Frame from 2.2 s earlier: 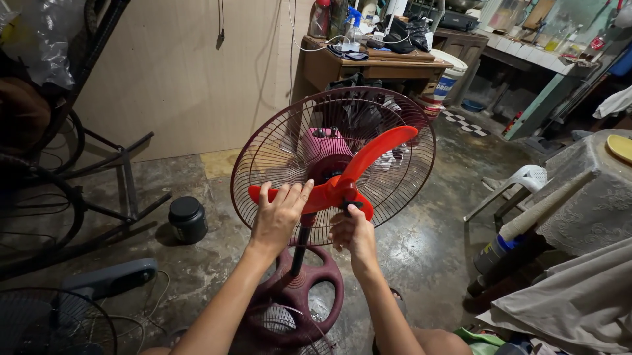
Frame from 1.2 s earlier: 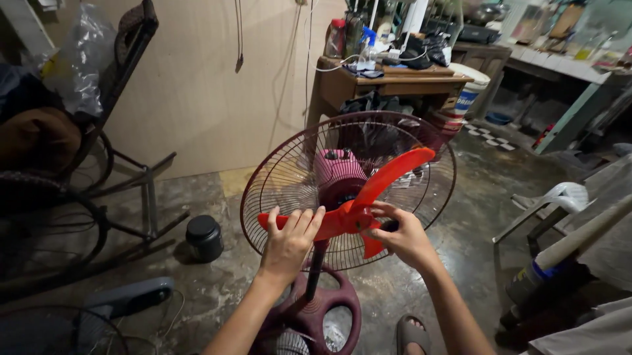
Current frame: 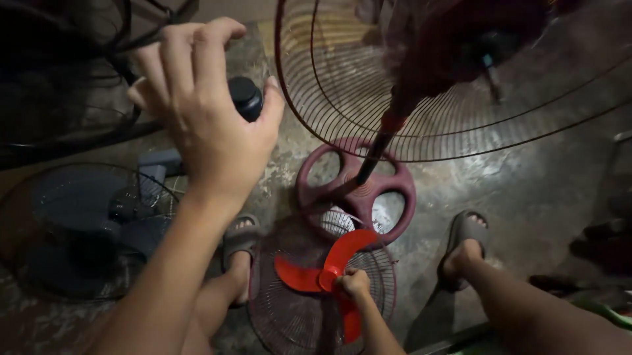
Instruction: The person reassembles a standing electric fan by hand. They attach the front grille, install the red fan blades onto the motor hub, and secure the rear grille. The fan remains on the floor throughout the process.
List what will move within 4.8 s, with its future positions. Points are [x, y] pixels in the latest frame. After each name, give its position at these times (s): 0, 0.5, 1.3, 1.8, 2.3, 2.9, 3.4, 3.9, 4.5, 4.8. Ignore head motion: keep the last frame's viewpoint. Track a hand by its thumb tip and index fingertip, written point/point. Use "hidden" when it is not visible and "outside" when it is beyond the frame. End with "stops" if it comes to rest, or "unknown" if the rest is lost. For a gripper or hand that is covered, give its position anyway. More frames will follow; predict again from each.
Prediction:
red three-blade fan propeller: [329, 280] [340, 268] stops
maroon rear wire grille: [464, 39] [464, 39] [464, 39] [464, 39] [468, 19] [470, 29] [472, 32] [478, 27] [476, 25] [489, 24]
black blade cap: [380, 251] [340, 268] hidden hidden hidden hidden hidden hidden hidden hidden
black grille lock nut: [487, 49] [487, 49] [487, 49] [480, 65] [488, 51] [484, 57] [480, 61] [467, 67] stops
left hand: [264, 92]/[245, 50] [291, 94]/[286, 87] [318, 112]/[310, 66] [322, 62]/[259, 33] [299, 91]/[311, 65] [309, 83]/[320, 64] [313, 79]/[322, 57] [313, 76]/[324, 53] [308, 66]/[311, 45] [310, 52]/[315, 51]
right hand: [334, 282]/[339, 280] [358, 254]/[362, 262] [515, 61]/[524, 53] [454, 62]/[514, 55] [460, 46]/[528, 34] [455, 49]/[513, 42] [449, 55]/[508, 47] [447, 72]/[493, 39] [485, 34]/[436, 77] [489, 34]/[441, 75]

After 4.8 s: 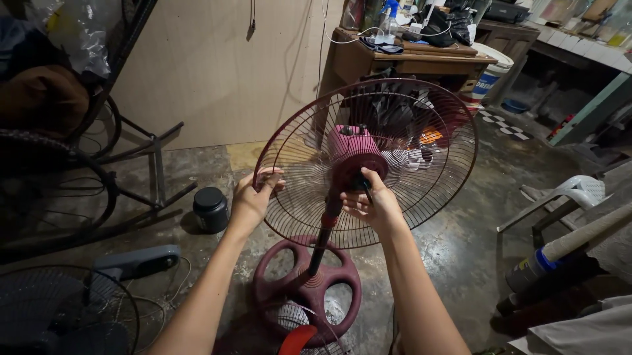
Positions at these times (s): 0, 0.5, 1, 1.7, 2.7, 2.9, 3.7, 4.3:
maroon rear wire grille: [363, 166] [361, 166] [366, 168] [362, 165] [352, 167] [354, 165] [350, 166] [356, 167]
right hand: [365, 169]/[350, 188] [352, 174]/[361, 190] [367, 171]/[358, 194] [351, 174]/[376, 183] [366, 167]/[351, 192] [360, 166]/[355, 183] [366, 168]/[343, 188] [368, 169]/[350, 183]

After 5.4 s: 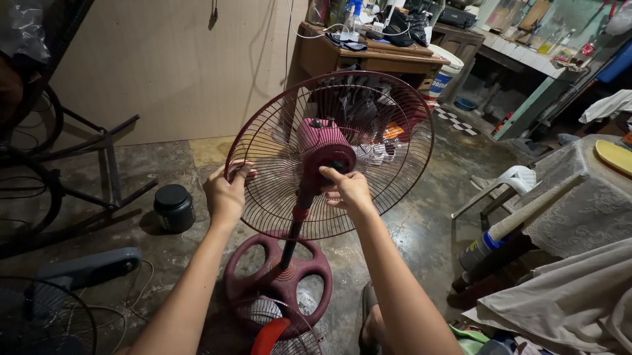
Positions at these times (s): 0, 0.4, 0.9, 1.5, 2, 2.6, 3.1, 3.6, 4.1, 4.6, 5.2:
maroon rear wire grille: [330, 158] [331, 157] [330, 158] [332, 158] [331, 159] [331, 160] [331, 160] [332, 158] [329, 161] [331, 164] [294, 259]
black grille lock nut: [335, 170] [333, 171] [333, 172] [334, 172] [333, 172] [337, 174] [333, 176] [338, 173] [404, 217] [414, 200] hidden
left hand: [249, 165]/[244, 168] [250, 164]/[243, 170] [248, 164]/[243, 165] [249, 164]/[242, 168] [249, 166]/[245, 170] [250, 165]/[244, 168] [248, 164]/[247, 168] [250, 167]/[248, 169] [247, 166]/[244, 168] [244, 168]/[243, 168] [191, 238]/[192, 230]
right hand: [325, 164]/[329, 179] [339, 158]/[325, 182] [345, 161]/[322, 181] [340, 160]/[323, 178] [342, 160]/[324, 181] [355, 163]/[332, 187] [336, 161]/[336, 183] [327, 178]/[341, 173] [409, 196]/[402, 204] [412, 176]/[413, 183] [385, 298]/[383, 304]

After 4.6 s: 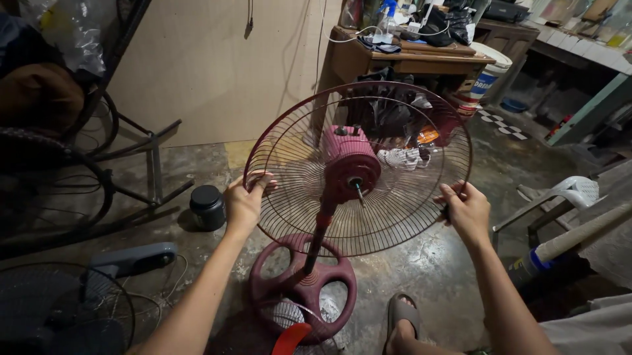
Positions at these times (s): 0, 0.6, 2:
maroon rear wire grille: [355, 173] [317, 270] outside
black grille lock nut: [446, 211] hidden outside
left hand: [269, 176]/[268, 177] [218, 245]/[220, 237] [203, 353]/[203, 345]
right hand: [444, 185]/[445, 192] [414, 316]/[412, 322] outside

